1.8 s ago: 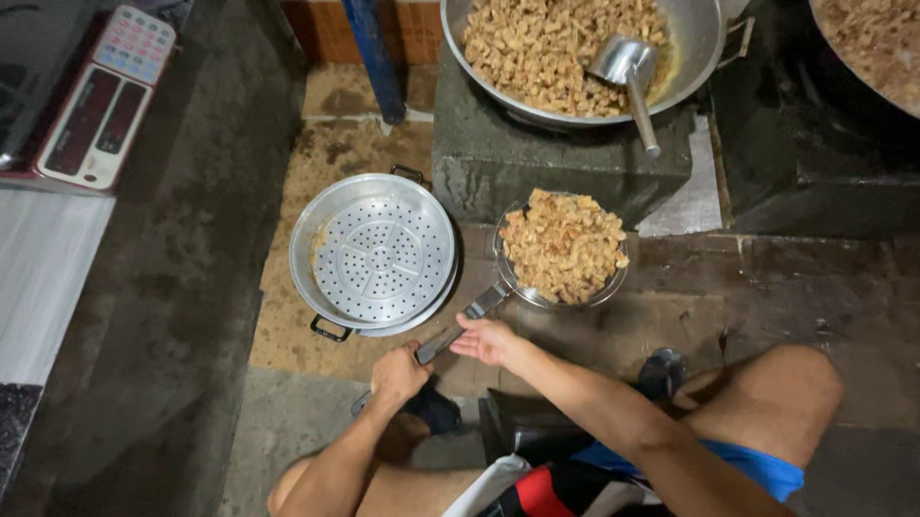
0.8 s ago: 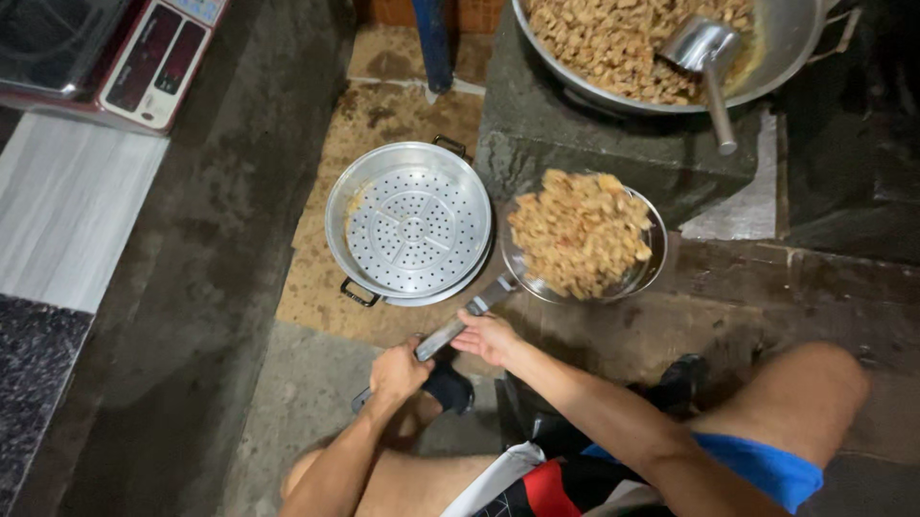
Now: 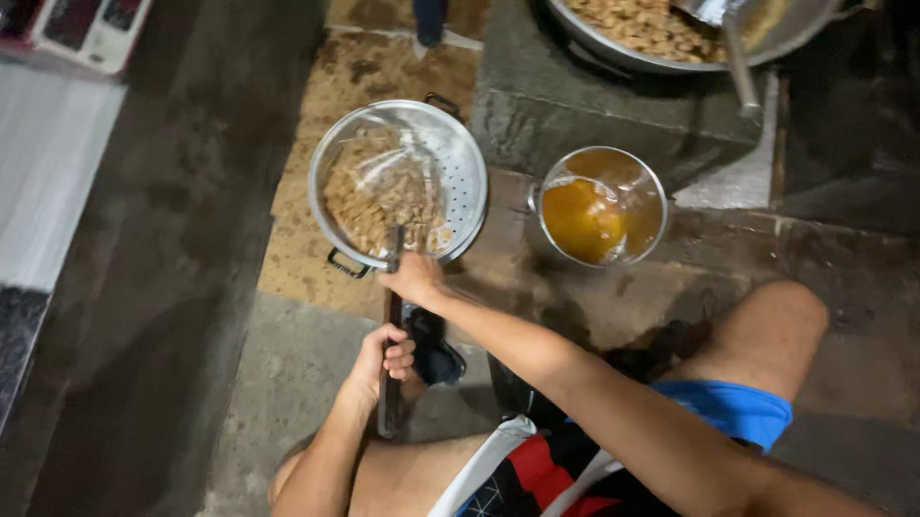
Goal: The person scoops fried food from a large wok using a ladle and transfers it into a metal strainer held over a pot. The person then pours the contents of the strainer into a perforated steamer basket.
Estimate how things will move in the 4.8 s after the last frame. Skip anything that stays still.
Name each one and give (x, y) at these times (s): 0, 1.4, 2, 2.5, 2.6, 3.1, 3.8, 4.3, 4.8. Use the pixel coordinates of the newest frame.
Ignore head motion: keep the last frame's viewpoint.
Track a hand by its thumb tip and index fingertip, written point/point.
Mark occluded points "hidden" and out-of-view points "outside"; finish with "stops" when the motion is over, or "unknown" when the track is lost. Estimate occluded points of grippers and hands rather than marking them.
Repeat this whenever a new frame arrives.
long-handled metal mesh strainer: (385, 194) (605, 204) (612, 196) (607, 210) (606, 210) (608, 204) (598, 211) stops
steel ladle: (724, 20) outside outside (705, 22) (698, 22) outside (735, 15) (772, 100) (644, 216)
left hand: (402, 333)/(387, 348) (463, 280)/(446, 259) (470, 251)/(455, 248) (459, 257)/(454, 252) (461, 259)/(452, 254) (457, 254)/(451, 248) (448, 260)/(437, 247) (434, 275)/(427, 264) (448, 279)/(434, 269)
right hand: (380, 276)/(400, 270) (806, 15)/(827, 5) (742, 68)/(753, 57) (707, 98)/(705, 65) (687, 89)/(686, 85) (691, 58)/(695, 64) (739, 119)/(733, 121) (805, 256)/(779, 237) (647, 309)/(658, 296)

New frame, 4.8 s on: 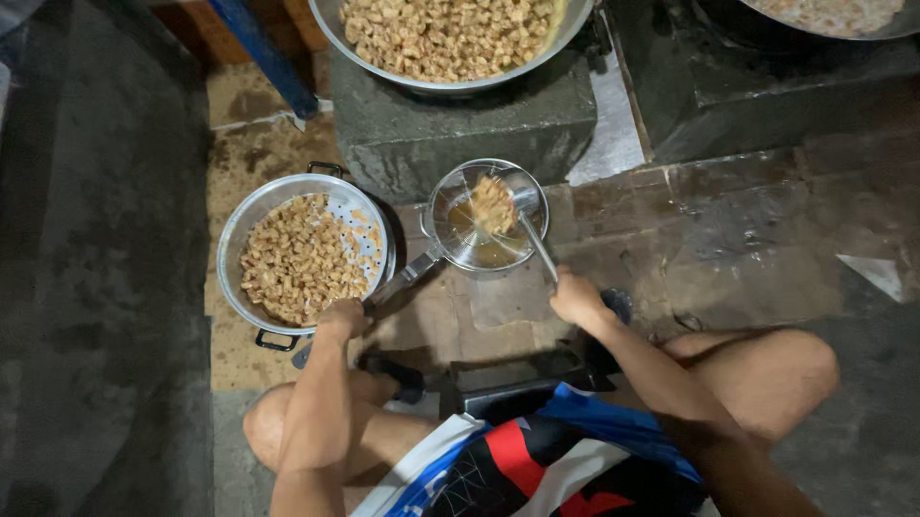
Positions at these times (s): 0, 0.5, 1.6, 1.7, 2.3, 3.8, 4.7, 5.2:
steel ladle: (517, 208) (523, 204) (501, 1) (500, 19) (488, 32) (523, 205) (531, 160) (365, 4)
left hand: (369, 323)/(356, 318) (367, 321)/(354, 313) (362, 335)/(359, 338) (363, 332)/(359, 337) (358, 334)/(356, 337) (353, 340)/(347, 333) (353, 340)/(353, 328) (357, 340)/(355, 331)
right hand: (552, 288)/(558, 273) (566, 285)/(555, 281) (540, 75)/(538, 70) (521, 89)/(523, 89) (528, 82)/(536, 83) (562, 292)/(565, 282) (622, 266)/(593, 255) (463, 42)/(439, 13)

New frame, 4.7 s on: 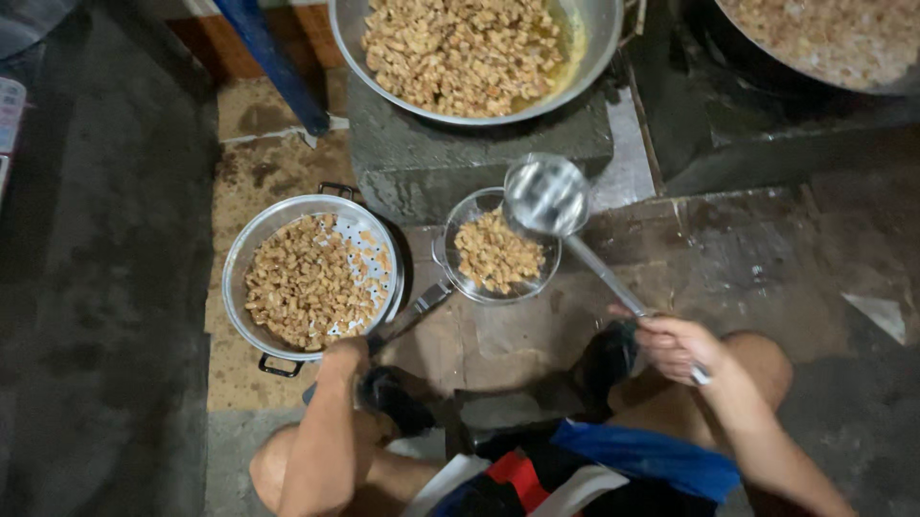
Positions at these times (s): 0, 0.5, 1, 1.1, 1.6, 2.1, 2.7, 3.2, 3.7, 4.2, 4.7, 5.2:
steel ladle: (552, 205) (392, 45) outside outside (521, 66) (478, 69) (529, 69) (545, 199) (554, 228) (535, 232) (516, 225) (532, 223)
right hand: (642, 318)/(613, 304) (488, 85)/(466, 56) (600, 57)/(591, 23) (609, 46)/(617, 22) (547, 128)/(546, 123) (522, 110)/(524, 113) (591, 148)/(585, 150) (619, 295)/(605, 288) (600, 311)/(596, 304) (585, 320)/(585, 306) (590, 316)/(584, 292) (600, 324)/(600, 307)

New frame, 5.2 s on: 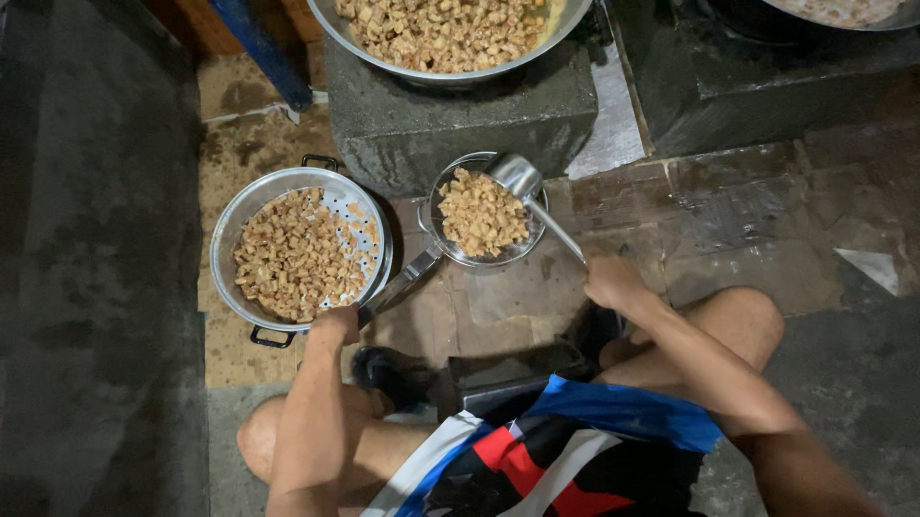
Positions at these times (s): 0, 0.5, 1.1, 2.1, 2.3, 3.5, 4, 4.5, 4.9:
steel ladle: (519, 182) (530, 175) (533, 160) (506, 22) (481, 30) (520, 90) (540, 181) (532, 150) (520, 154)
left hand: (348, 333)/(353, 316) (349, 331)/(351, 311) (352, 328)/(351, 323) (363, 349)/(359, 339) (362, 348)/(360, 338) (351, 317)/(348, 309) (343, 327)/(342, 320) (347, 331)/(343, 324) (351, 332)/(344, 324)
right hand: (588, 280)/(589, 263) (592, 258)/(593, 245) (619, 257)/(596, 257) (542, 86)/(557, 98) (525, 80)/(522, 92) (634, 211)/(612, 202) (595, 271)/(590, 262) (583, 251)/(585, 236) (579, 258)/(578, 242)

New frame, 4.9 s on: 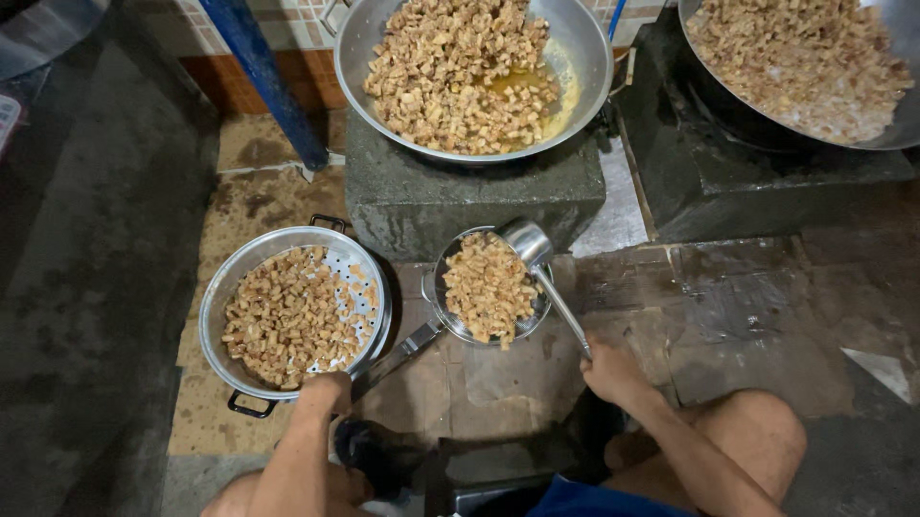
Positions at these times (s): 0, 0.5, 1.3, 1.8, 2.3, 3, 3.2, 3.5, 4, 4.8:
steel ladle: (530, 250) (518, 256) (538, 258) (548, 247) (553, 243) (564, 132) (538, 79) (515, 122) (510, 114) (510, 114)
left hand: (340, 416)/(334, 406) (344, 415)/(336, 404) (342, 413)/(336, 400) (344, 417)/(338, 403) (345, 408)/(341, 394) (350, 416)/(343, 401) (356, 410)/(354, 395) (364, 393)/(360, 386) (367, 407)/(357, 390) (378, 425)/(365, 411)
right hand: (585, 360)/(585, 342) (585, 364)/(584, 340) (597, 368)/(601, 345) (595, 358)/(605, 336) (600, 367)/(609, 341) (646, 270)/(623, 263) (584, 179)/(596, 155) (564, 178)/(571, 157) (431, 369)/(431, 403) (398, 374)/(392, 379)

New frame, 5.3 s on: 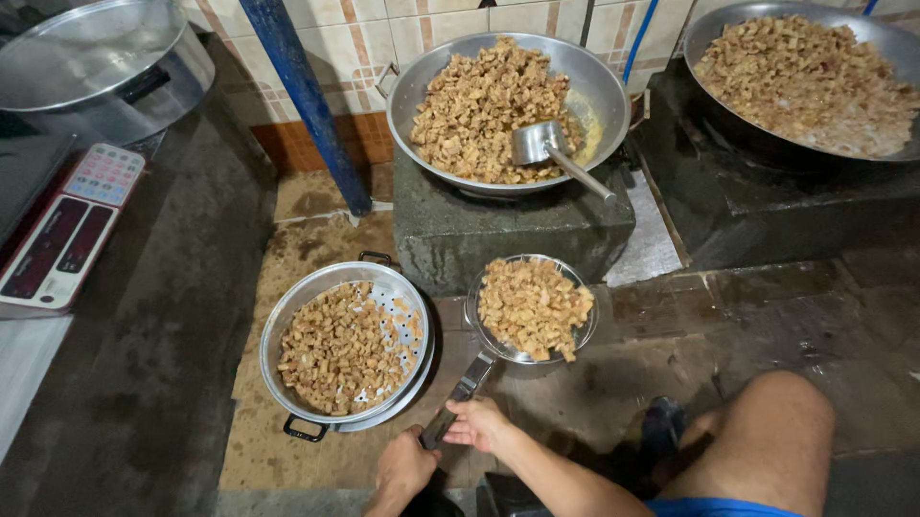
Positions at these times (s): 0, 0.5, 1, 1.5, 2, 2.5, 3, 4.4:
right hand: (448, 405)/(443, 410) (453, 404)/(456, 403) (457, 409)/(463, 408) stops

